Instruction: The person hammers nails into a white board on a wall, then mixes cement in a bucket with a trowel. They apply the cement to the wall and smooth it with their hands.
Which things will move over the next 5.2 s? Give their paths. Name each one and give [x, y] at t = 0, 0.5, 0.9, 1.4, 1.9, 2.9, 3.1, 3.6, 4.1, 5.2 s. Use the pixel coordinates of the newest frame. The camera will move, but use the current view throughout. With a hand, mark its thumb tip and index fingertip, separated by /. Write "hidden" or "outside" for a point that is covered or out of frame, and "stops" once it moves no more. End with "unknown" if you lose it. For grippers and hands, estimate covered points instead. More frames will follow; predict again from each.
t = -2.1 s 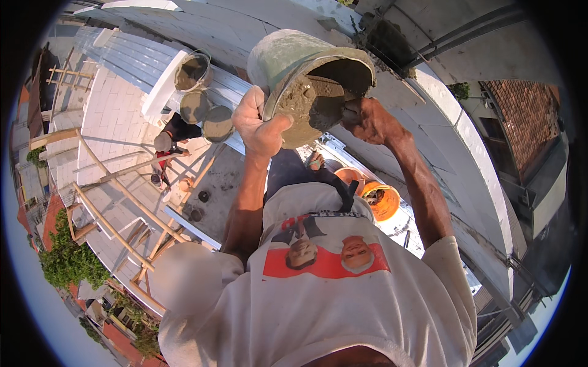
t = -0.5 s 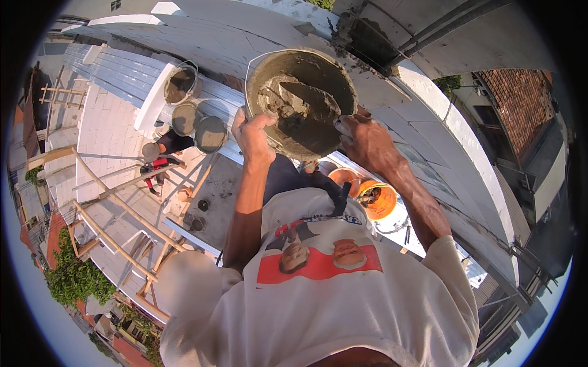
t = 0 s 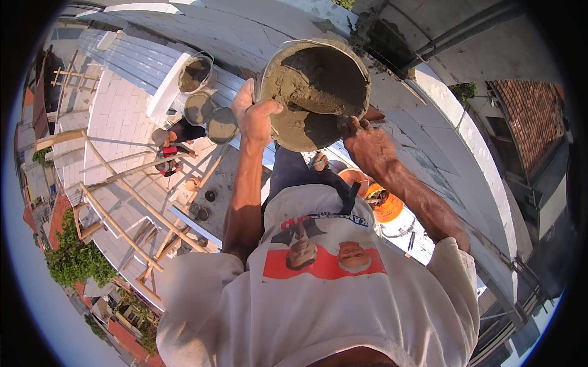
worn gray-green bucket with cement residue: [312, 95] [317, 89] [316, 83] [324, 89] [282, 92] [280, 202] [286, 201] [272, 201] [267, 204] [225, 172]
metal trowel with wooden handle: [317, 104] [336, 75] [348, 75] [314, 113] [376, 83] [343, 122] [336, 121] [342, 124] [341, 135] [355, 196]
left hand: [275, 106]/[276, 84] [286, 101]/[278, 94] [290, 105]/[274, 107] [281, 109]/[276, 89] [249, 103]/[248, 97] [280, 206]/[285, 209] [287, 207]/[293, 210] [277, 208]/[283, 213] [271, 210]/[274, 213] [214, 190]/[217, 193]
right hand: [357, 138]/[353, 130] [347, 114]/[347, 106] [358, 109]/[364, 106] [326, 136]/[323, 134] [410, 106]/[402, 119] [358, 131]/[361, 130] [351, 126]/[354, 125] [358, 124]/[361, 122] [362, 147]/[365, 143] [351, 214]/[355, 216]

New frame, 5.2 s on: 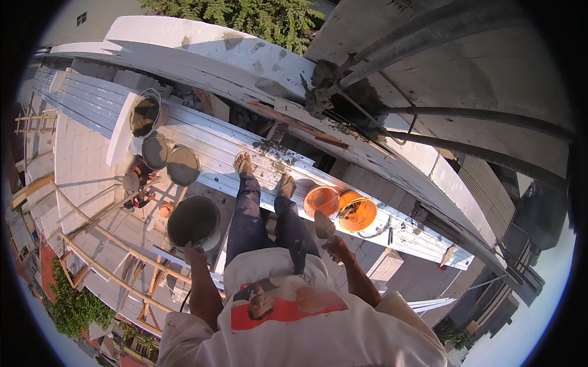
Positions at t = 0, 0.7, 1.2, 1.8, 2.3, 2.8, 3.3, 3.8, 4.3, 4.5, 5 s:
worn gray-green bucket with cement residue: [194, 223] [234, 249] [228, 246] [220, 219] [188, 240] [153, 199] stops
metal trowel with wooden handle: [324, 227] [325, 163] [285, 180] [285, 173] [282, 168] [286, 184] [316, 192] [288, 191] [292, 185] [305, 182] [233, 154]
left hand: [187, 240]/[190, 243] [247, 247]/[250, 250] [253, 241]/[256, 243] [241, 219]/[239, 222] [210, 249]/[213, 248] [254, 218]/[256, 217] [213, 206]/[213, 206] [188, 184]/[195, 186] [195, 181]/[199, 181] [192, 182]/[197, 181] [191, 190]/[192, 190]
right hand: [323, 245]/[327, 245] [342, 177]/[345, 175] [303, 190]/[305, 183] [300, 182]/[302, 176] [298, 178]/[298, 171] [300, 198]/[305, 194] [332, 210]/[333, 208] [294, 212]/[298, 212] [298, 204]/[301, 204] [311, 202]/[315, 202] [239, 170]/[241, 170]

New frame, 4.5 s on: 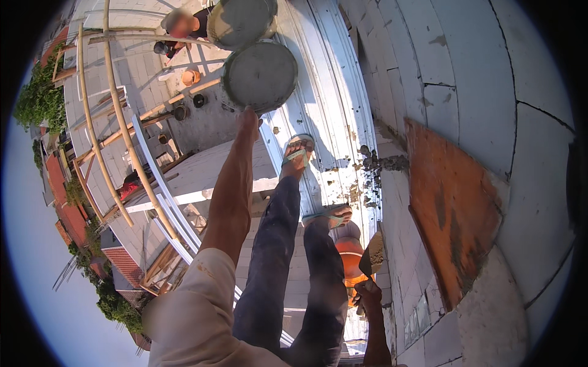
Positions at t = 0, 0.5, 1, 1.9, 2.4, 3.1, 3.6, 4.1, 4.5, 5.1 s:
metal trowel with wooden handle: [371, 257] [345, 144] [313, 53] [320, 61] outside outside outside outside outside [385, 212]
gray-green bucket full of cement: [260, 76] [260, 76] [259, 83] [260, 86] [261, 92] [266, 92] [267, 94] [265, 93] [265, 92] [295, 107]
left hand: [248, 104]/[255, 108] [236, 112]/[238, 114] [218, 108]/[226, 110] [237, 103]/[243, 114] [246, 106]/[258, 116] [254, 104]/[268, 111] [251, 109]/[263, 113] [251, 106]/[265, 112] [268, 101]/[276, 105] [309, 123]/[301, 139]
right hand: [356, 285]/[357, 286] [332, 178]/[331, 176] [293, 78]/[298, 83] [304, 89]/[308, 91] [260, 21]/[272, 13] [207, 4]/[220, 7] [194, 5]/[205, 4] [213, 2]/[222, 3] [244, 8]/[258, 10] [378, 238]/[381, 247]

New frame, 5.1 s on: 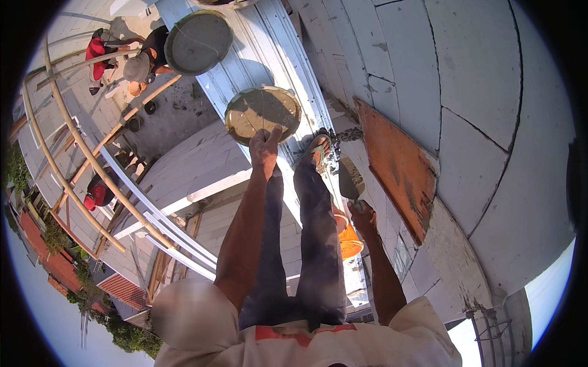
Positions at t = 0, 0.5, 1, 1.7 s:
metal trowel with wooden handle: [350, 180] [343, 186] [333, 160] [303, 153]
gray-green bucket full of cement: [263, 116] [315, 144] stops
left hand: [278, 129]/[274, 142] [325, 162]/[319, 166] [283, 152]/[284, 148] [279, 139]/[275, 140]
right hand: [349, 201]/[353, 207] [344, 209]/[346, 209] [339, 177]/[343, 173] [302, 160]/[304, 158]

